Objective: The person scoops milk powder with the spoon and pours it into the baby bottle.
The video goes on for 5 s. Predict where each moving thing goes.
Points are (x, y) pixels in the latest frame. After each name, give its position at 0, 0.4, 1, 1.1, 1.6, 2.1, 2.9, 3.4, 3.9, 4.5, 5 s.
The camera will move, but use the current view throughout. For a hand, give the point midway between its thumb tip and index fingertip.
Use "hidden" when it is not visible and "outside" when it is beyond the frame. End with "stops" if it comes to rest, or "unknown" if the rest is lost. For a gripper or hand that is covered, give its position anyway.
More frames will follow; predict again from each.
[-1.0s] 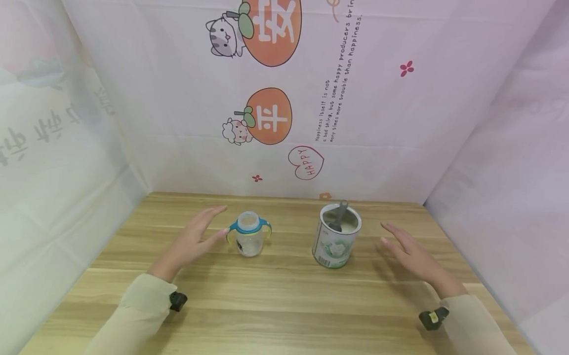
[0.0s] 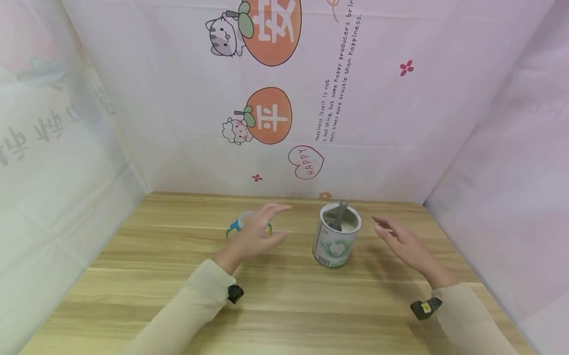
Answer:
left hand: (295, 221) (314, 223) (334, 225) (338, 225) (345, 223) stops
right hand: (381, 222) (376, 219) (364, 210) (362, 209) (349, 204) (349, 212) (351, 218) (350, 220) (349, 217) (359, 206) (364, 204)

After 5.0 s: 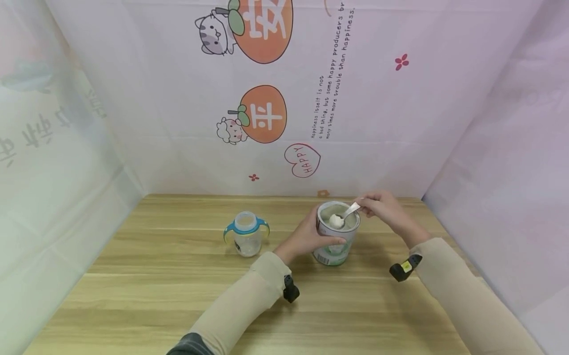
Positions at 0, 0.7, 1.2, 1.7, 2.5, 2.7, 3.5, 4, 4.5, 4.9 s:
metal measuring spoon: (348, 213) (347, 216) (347, 213) (346, 210) (343, 206) (339, 204) (310, 201) (290, 198) (272, 200) (264, 202)
left hand: (343, 222) (344, 221) (343, 222) (339, 217) (328, 214) (322, 212) (283, 201) (259, 212) (253, 223) (253, 226)
right hand: (362, 201) (361, 203) (362, 200) (363, 198) (360, 193) (355, 192) (327, 188) (306, 186) (289, 188) (281, 190)

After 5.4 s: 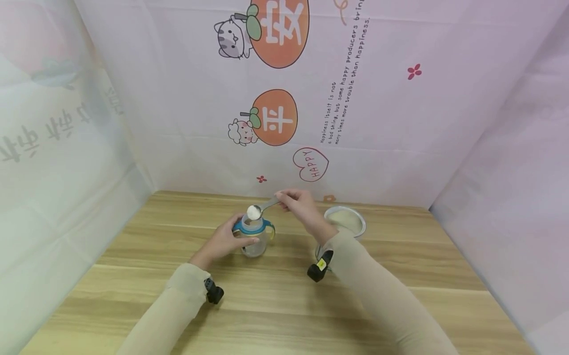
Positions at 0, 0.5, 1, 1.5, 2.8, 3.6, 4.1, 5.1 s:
metal measuring spoon: (265, 206) (262, 210) (261, 212) (259, 216) (258, 217) (260, 215) (263, 209) (269, 205)
right hand: (281, 196) (277, 199) (274, 203) (268, 210) (267, 222) (268, 215) (276, 203) (288, 196)

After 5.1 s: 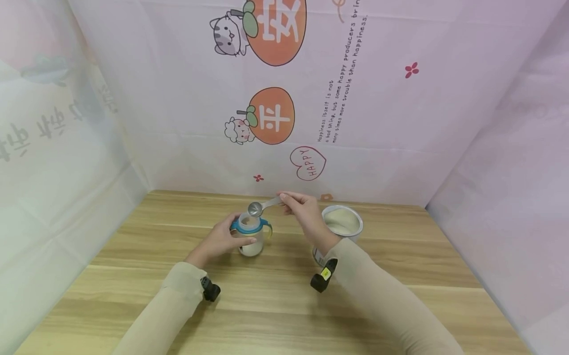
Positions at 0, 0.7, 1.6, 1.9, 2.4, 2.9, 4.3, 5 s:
metal measuring spoon: (266, 204) (272, 200) (298, 193) (310, 192) (329, 192) (347, 198) (343, 218) (341, 223)
left hand: (257, 226) (259, 223) (276, 211) (285, 209) (311, 213) (332, 222) (350, 226) (348, 226)
right hand: (285, 195) (292, 190) (319, 182) (330, 182) (350, 183) (365, 189) (353, 209) (347, 222)

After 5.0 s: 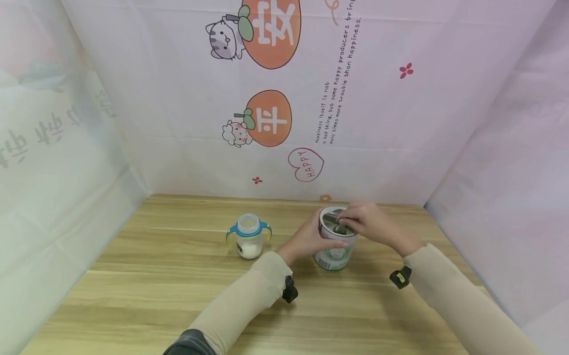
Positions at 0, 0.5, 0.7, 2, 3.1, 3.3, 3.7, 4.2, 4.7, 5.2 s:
metal measuring spoon: (339, 224) (336, 227) (335, 226) (345, 219) (345, 216) (346, 217) (345, 217) (347, 216) stops
right hand: (345, 222) (342, 230) (341, 229) (358, 206) (358, 204) (360, 204) (360, 203) (363, 203) (369, 201) (368, 200)

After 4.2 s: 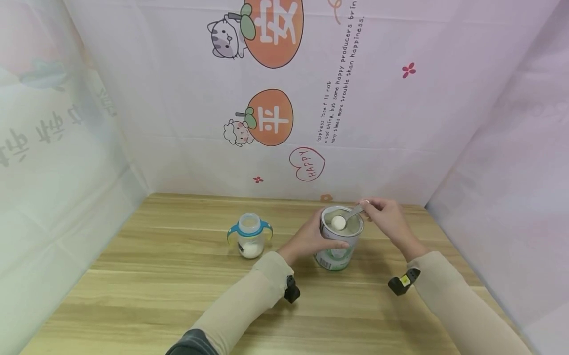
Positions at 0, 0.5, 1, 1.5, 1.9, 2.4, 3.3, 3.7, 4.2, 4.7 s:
metal measuring spoon: (349, 216) (351, 214) (351, 213) (349, 211) (344, 209) (333, 206) (301, 205) (285, 205) (270, 209) (262, 210)
left hand: (348, 227) (348, 225) (347, 224) (341, 220) (339, 215) (324, 212) (276, 210) (259, 220) (258, 226) (258, 225)
right hand: (365, 203) (371, 201) (370, 200) (368, 198) (363, 196) (350, 193) (318, 191) (304, 193) (290, 198) (282, 201)

